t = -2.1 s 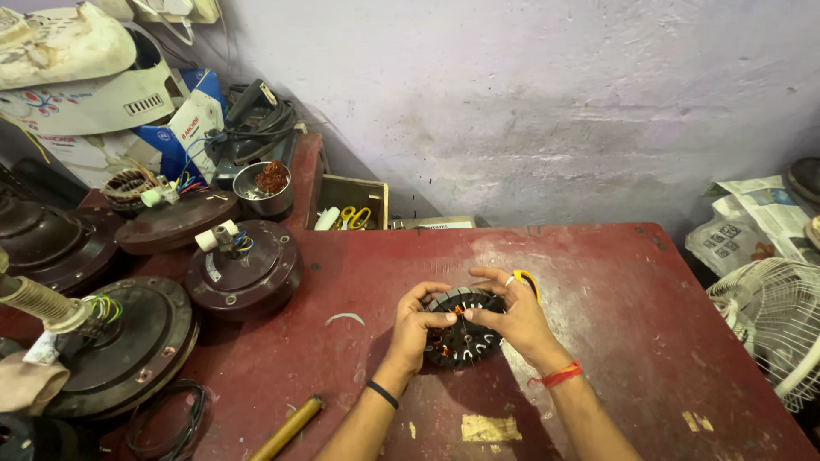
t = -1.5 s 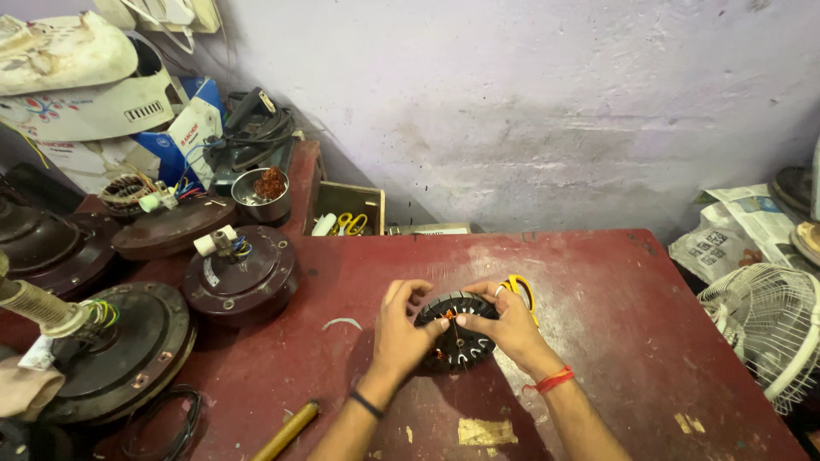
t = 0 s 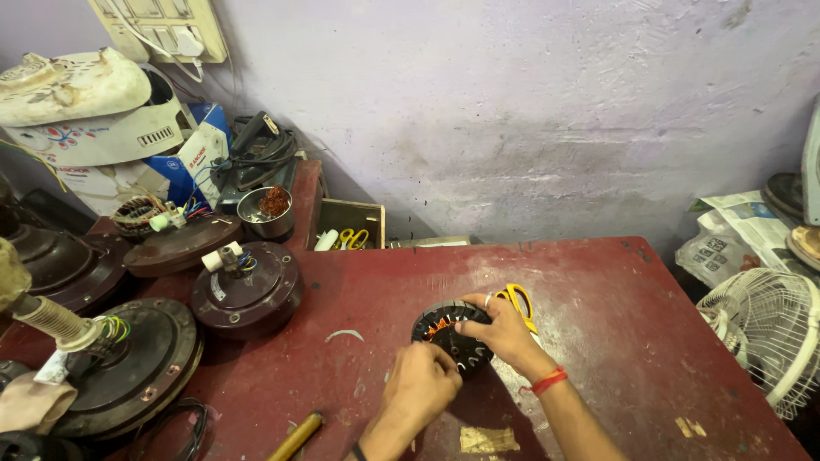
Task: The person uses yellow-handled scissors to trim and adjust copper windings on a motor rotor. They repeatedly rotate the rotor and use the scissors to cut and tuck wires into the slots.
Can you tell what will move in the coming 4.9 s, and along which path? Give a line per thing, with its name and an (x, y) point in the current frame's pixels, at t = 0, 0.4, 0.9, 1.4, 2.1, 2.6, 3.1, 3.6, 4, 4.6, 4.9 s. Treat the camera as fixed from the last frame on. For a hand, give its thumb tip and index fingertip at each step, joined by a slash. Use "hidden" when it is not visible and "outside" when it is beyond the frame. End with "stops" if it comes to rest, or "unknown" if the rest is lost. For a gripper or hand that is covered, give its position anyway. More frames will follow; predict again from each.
black motor rotor with copper windings: (452, 338) (452, 337) (459, 342) (463, 352) (462, 346) (464, 348) (464, 347) (465, 343) (462, 344) stops
left hand: (451, 374)/(450, 373) (476, 408)/(466, 405) (495, 429)/(497, 420) (435, 312)/(437, 309) (441, 311)/(436, 330) (446, 312)/(444, 332) (447, 322)/(450, 332) (450, 320)/(450, 335) (453, 328)/(451, 346) (454, 358)/(455, 369) (443, 362)/(448, 354)
right hand: (459, 328)/(454, 307) (458, 337)/(454, 326) (466, 338)/(464, 325) (471, 341)/(466, 330) (467, 330)/(483, 310) (463, 334)/(465, 302) (461, 332)/(460, 304) (474, 318)/(459, 304) (478, 311)/(467, 314) (469, 327)/(464, 317) (477, 328)/(471, 332)

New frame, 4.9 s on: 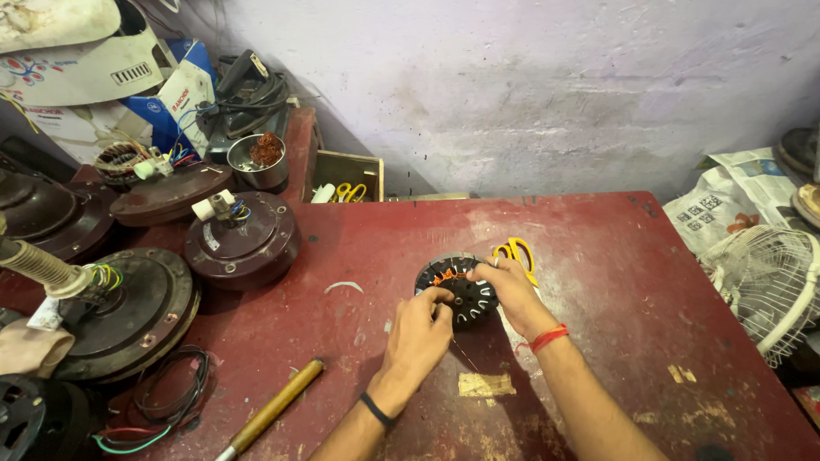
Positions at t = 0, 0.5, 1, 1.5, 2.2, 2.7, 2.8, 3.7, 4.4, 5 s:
left hand: (443, 304)/(448, 298) (445, 301)/(455, 303) (474, 356)/(483, 363) (476, 365)/(493, 374) (460, 261)/(469, 284) (444, 260)/(456, 282) (443, 262)/(455, 283) (447, 284)/(445, 307) (456, 350)/(442, 365) (460, 325)/(460, 353)
right hand: (476, 275)/(470, 278) (478, 276)/(471, 272) (475, 281)/(471, 259) (464, 290)/(460, 275) (475, 268)/(499, 244) (464, 271)/(468, 236) (461, 273)/(464, 235) (461, 276)/(454, 263) (480, 267)/(471, 263) (477, 267)/(474, 267)

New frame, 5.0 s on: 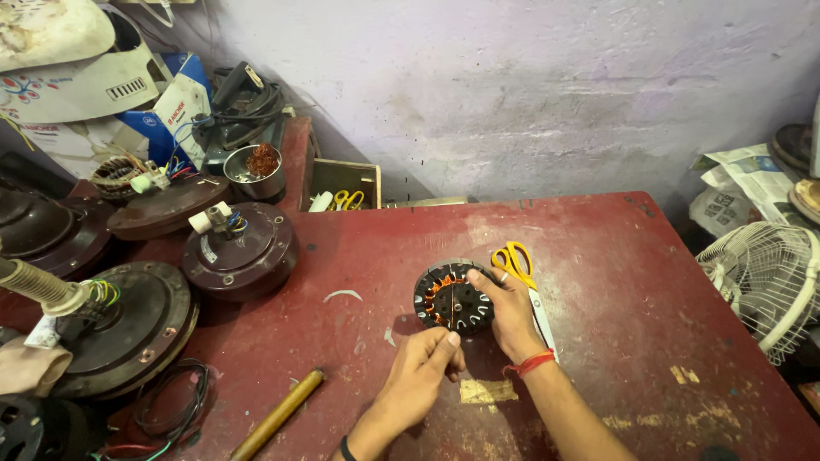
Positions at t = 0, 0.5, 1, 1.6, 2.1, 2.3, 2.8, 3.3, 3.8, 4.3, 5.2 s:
left hand: (457, 333)/(459, 361) (485, 376)/(471, 386) outside (443, 276)/(442, 288) (442, 269)/(448, 294) (444, 273)/(449, 297) (446, 291)/(446, 315) (447, 304)/(446, 328) (453, 314)/(450, 338) (451, 339)/(444, 363) (474, 374)/(452, 382)
right hand: (473, 274)/(470, 273) (470, 276)/(481, 255) (459, 300)/(459, 285) (466, 279)/(470, 263) (459, 280)/(464, 250) (457, 285)/(461, 249) (457, 284)/(452, 274) (467, 259)/(461, 271) (466, 257)/(465, 269) (474, 253)/(465, 264) (471, 281)/(472, 269)

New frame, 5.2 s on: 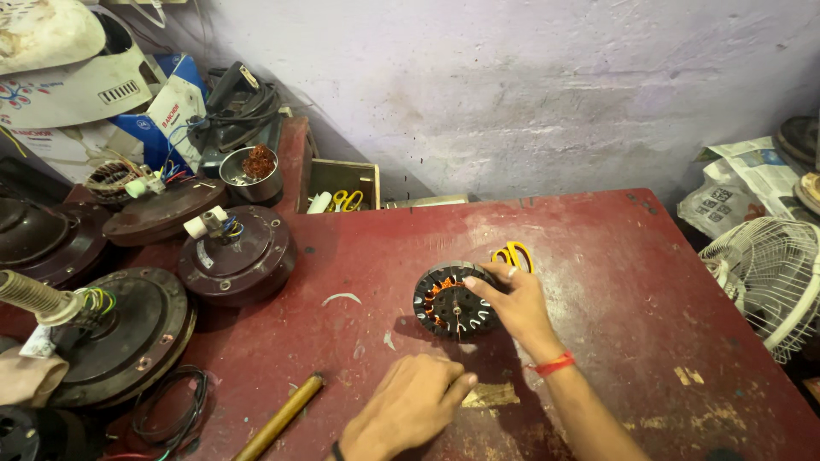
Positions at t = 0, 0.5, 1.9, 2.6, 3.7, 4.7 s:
yellow-handled scissors: (524, 273) (530, 289) (515, 238) (595, 259) (544, 282) (544, 282)
left hand: (473, 379)/(451, 387) (452, 284)/(440, 237) (459, 283)/(473, 260) (455, 285)/(464, 262) (470, 290)/(474, 266) (475, 301)/(481, 272)
right hand: (470, 282)/(472, 270) (539, 337)/(551, 326) (479, 270)/(483, 260) (518, 281)/(519, 275) (459, 318)/(469, 317) (495, 268)/(501, 271)

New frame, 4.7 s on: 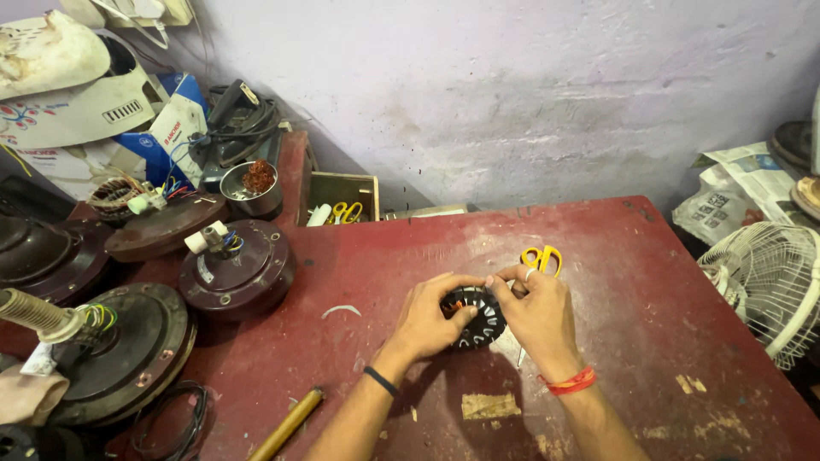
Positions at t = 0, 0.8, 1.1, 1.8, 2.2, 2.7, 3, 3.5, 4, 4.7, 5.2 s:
yellow-handled scissors: (538, 279) (538, 279) (538, 279) (538, 279) (538, 279) (538, 279) (536, 296) (537, 295) (565, 263) (558, 257) (520, 254)
left hand: (474, 312)/(479, 282) (465, 315)/(472, 297) (459, 296)/(460, 286) (441, 284)/(450, 284) (461, 296)/(454, 287) (467, 296)/(452, 289) (469, 299)/(463, 273) (467, 301)/(462, 280) (462, 296)/(461, 281) (466, 306)/(465, 282) (464, 305)/(464, 283)
right hand: (493, 278)/(499, 281) (472, 278)/(479, 279) (473, 301)/(476, 299) (462, 315)/(466, 318) (470, 375)/(464, 370) (514, 321)/(529, 325) (516, 330)/(538, 332) (526, 322)/(546, 336) (526, 307)/(529, 298) (501, 272)/(503, 274) (479, 274)/(483, 275)

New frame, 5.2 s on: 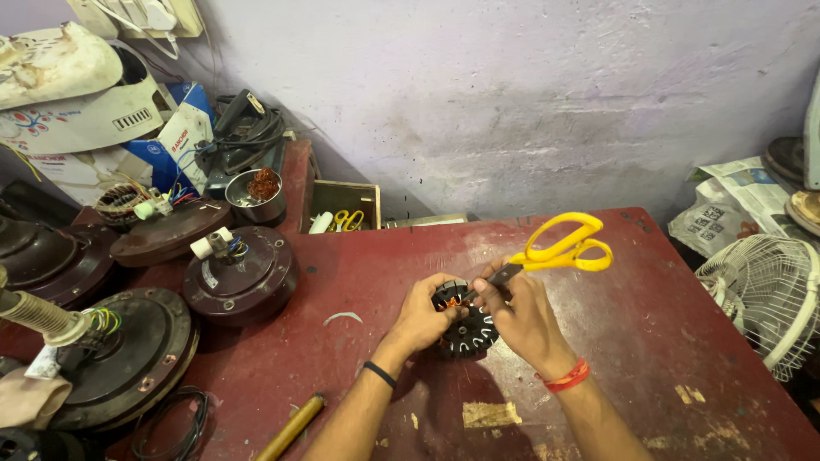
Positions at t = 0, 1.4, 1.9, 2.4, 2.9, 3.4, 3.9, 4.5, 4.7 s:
black motor rotor with copper windings: (463, 321) (446, 320) (439, 319) (439, 319) (446, 320) (447, 319) (449, 319) (463, 322) (464, 318)
yellow-handled scissors: (520, 262) (519, 345) (480, 361) (484, 346) (491, 367) (481, 371) (479, 362) (526, 346) (551, 349)
left hand: (464, 312)/(464, 290) (436, 300)/(442, 295) (440, 299)/(440, 296) (443, 300)/(445, 298) (447, 301)/(447, 301) (446, 302)/(448, 299) (451, 300)/(448, 299) (470, 302)/(460, 293) (471, 306)/(454, 291)
right hand: (478, 281)/(482, 282) (467, 310)/(465, 299) (449, 315)/(449, 302) (451, 317)/(451, 305) (455, 323)/(458, 306) (451, 326)/(455, 313) (453, 315)/(454, 300) (480, 313)/(478, 300) (493, 316)/(491, 304)

